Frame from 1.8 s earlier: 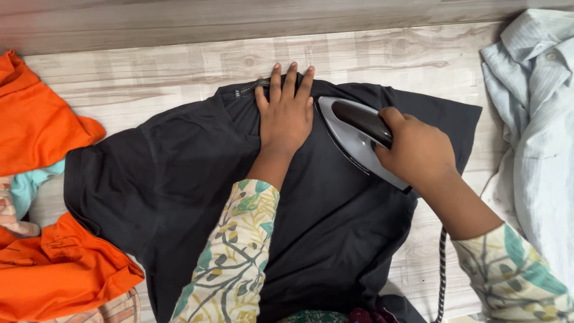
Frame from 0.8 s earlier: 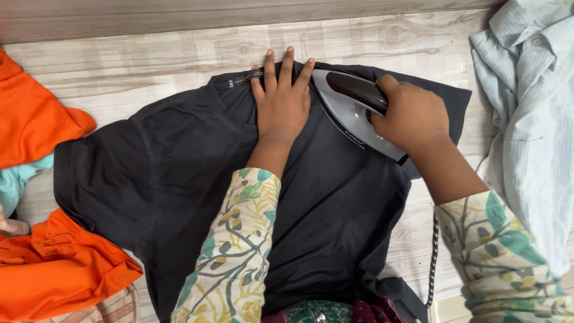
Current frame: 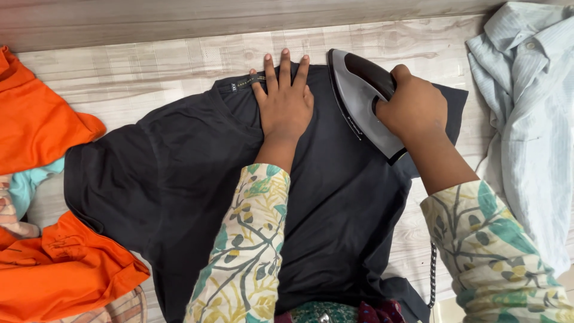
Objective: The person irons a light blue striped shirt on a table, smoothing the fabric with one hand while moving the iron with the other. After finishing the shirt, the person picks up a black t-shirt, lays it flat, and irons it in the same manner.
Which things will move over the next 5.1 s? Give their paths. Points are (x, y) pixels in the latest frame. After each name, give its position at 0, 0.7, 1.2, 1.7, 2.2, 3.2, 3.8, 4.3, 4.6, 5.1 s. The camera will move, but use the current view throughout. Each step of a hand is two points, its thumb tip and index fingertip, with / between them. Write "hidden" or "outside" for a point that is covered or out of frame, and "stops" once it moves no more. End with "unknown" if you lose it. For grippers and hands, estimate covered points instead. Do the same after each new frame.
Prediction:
grey and black electric iron: (366, 100) (364, 99) (367, 102) (384, 104) (445, 114) (518, 154) (471, 173) (236, 159) (222, 152) (217, 128)
black t-shirt: (291, 202) (291, 202) (291, 202) (292, 201) (315, 200) (371, 211) (362, 182) stops
left hand: (305, 89)/(305, 58) (307, 88)/(305, 56) (310, 89)/(309, 56) (337, 158)/(330, 122) (395, 213)/(390, 180) (343, 225)/(313, 197) (253, 207)/(223, 178) (248, 229)/(244, 195) (239, 220)/(238, 200) (234, 224)/(235, 203)
right hand: (383, 106)/(393, 84) (381, 102)/(393, 81) (385, 104)/(396, 84) (403, 102)/(413, 82) (458, 118)/(472, 99) (537, 168)/(554, 155) (489, 184)/(506, 150) (257, 160)/(244, 140) (242, 149)/(230, 130) (232, 124)/(224, 103)

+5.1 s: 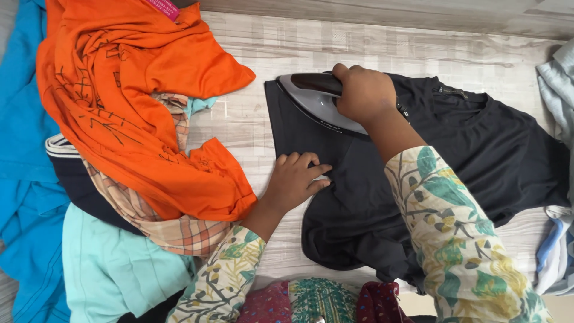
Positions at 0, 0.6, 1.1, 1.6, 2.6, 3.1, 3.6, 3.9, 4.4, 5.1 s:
grey and black electric iron: (327, 100) (323, 98) (315, 140) (314, 127) (353, 122) (359, 120) (303, 137) (302, 135) (321, 121) (381, 148)
left hand: (330, 185)/(329, 168) (317, 179)/(321, 168) (286, 113)/(277, 88) (285, 112)/(274, 86) (282, 114)/(272, 88) (282, 114)/(272, 91) (274, 111)/(268, 90) (274, 112)/(269, 91) (274, 112)/(271, 91) (344, 116)/(339, 89)
right hand: (344, 98)/(340, 79) (335, 99)/(339, 73) (315, 143)/(327, 106) (317, 123)/(328, 91) (362, 110)/(373, 83) (364, 107)/(376, 81) (301, 137)/(304, 103) (301, 133)/(303, 99) (322, 113)/(332, 81) (382, 150)/(394, 119)

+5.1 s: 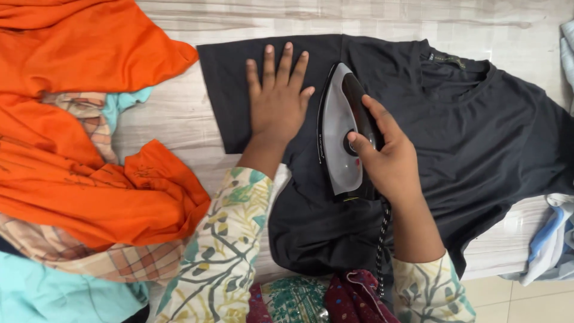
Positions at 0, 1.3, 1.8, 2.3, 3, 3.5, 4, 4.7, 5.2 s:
grey and black electric iron: (348, 133) (376, 104) (392, 98) (399, 97) (404, 110) (380, 68) (387, 83) (445, 124) (481, 131)
left hand: (311, 87)/(305, 51) (345, 75)/(346, 36) (344, 74)/(342, 36) (343, 70)/(337, 29) (354, 119)/(340, 66) (350, 138)/(327, 86) (350, 134)/(327, 81) (349, 137)/(328, 86) (336, 139)/(309, 92)
right hand: (349, 135)/(367, 96) (388, 100)/(408, 51) (406, 86)/(430, 45) (416, 81)/(444, 39) (428, 128)/(435, 92) (417, 70)/(422, 48) (421, 91)/(433, 70) (489, 137)/(500, 122) (524, 144)/(538, 125)

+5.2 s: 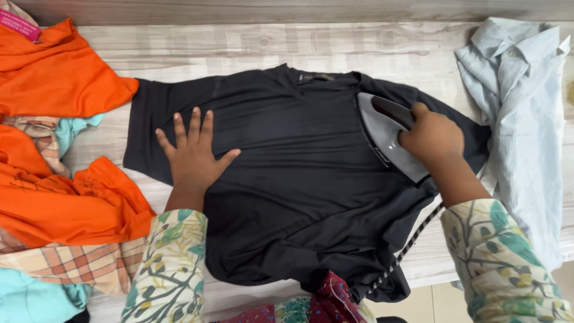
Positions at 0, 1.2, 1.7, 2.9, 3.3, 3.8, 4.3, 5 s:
grey and black electric iron: (393, 135) (451, 116) (451, 116) (451, 116) (451, 116) (451, 116) (451, 116) (467, 144)
black t-shirt: (309, 175) (277, 157) (279, 133) (299, 171) (299, 175) (299, 175) (298, 170) (305, 173)
left hand: (240, 152)/(208, 113) (199, 119)/(180, 88) (205, 84)/(185, 50) (186, 244)/(183, 227) (205, 251)/(185, 228) (254, 233)/(228, 201) (244, 224)/(210, 196) (249, 172)/(217, 145)
right hand: (403, 135)/(413, 117) (340, 95)/(355, 64) (351, 67)/(368, 38) (366, 210)/(386, 183) (411, 219)/(406, 194) (357, 214)/(375, 184) (366, 211)/(389, 181) (486, 142)/(498, 132)

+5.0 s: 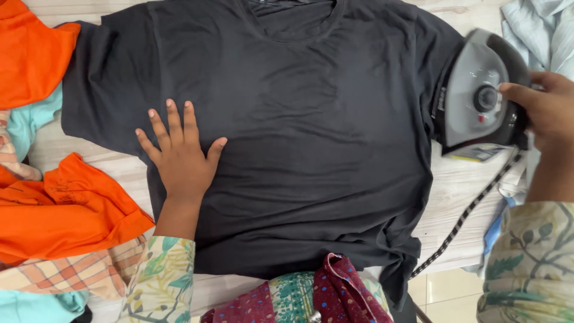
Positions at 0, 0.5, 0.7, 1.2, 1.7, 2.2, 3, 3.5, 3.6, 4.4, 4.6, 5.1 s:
grey and black electric iron: (482, 95) (368, 140) (252, 143) (197, 151) (223, 121) (289, 113) (332, 112) (400, 124) (409, 126) (419, 133) (457, 145) (511, 176)
left hand: (225, 137)/(185, 105) (191, 136)/(159, 108) (171, 144)/(143, 119) (169, 128)/(152, 97) (181, 120)/(166, 91) (207, 104)/(181, 75) (264, 97)/(249, 67) (262, 105)/(246, 75) (261, 110)/(246, 79) (309, 118)/(298, 90) stops
right hand: (506, 91)/(521, 79) (376, 157)/(397, 100) (256, 170)/(265, 119) (185, 172)/(196, 122) (218, 131)/(234, 83) (292, 118)/(312, 77) (336, 115)/(354, 73) (405, 123)/(422, 82) (412, 128)/(429, 86) (416, 132)/(430, 92) (454, 144)/(474, 105) (514, 173)/(538, 146)

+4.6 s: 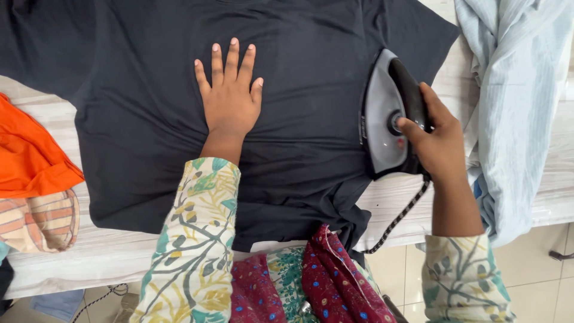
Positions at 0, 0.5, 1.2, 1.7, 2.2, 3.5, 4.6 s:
grey and black electric iron: (395, 117) (446, 157) (367, 132) stops
black t-shirt: (238, 108) (238, 108) (214, 85) outside outside (202, 56) (214, 74)
left hand: (259, 80)/(250, 47) (258, 78)/(248, 44) outside outside outside (81, 161)/(78, 150) (92, 255)/(100, 233)
right hand: (399, 122)/(423, 84) (453, 159)/(478, 135) outside outside outside (335, 173)/(334, 165) (350, 199)/(347, 192)

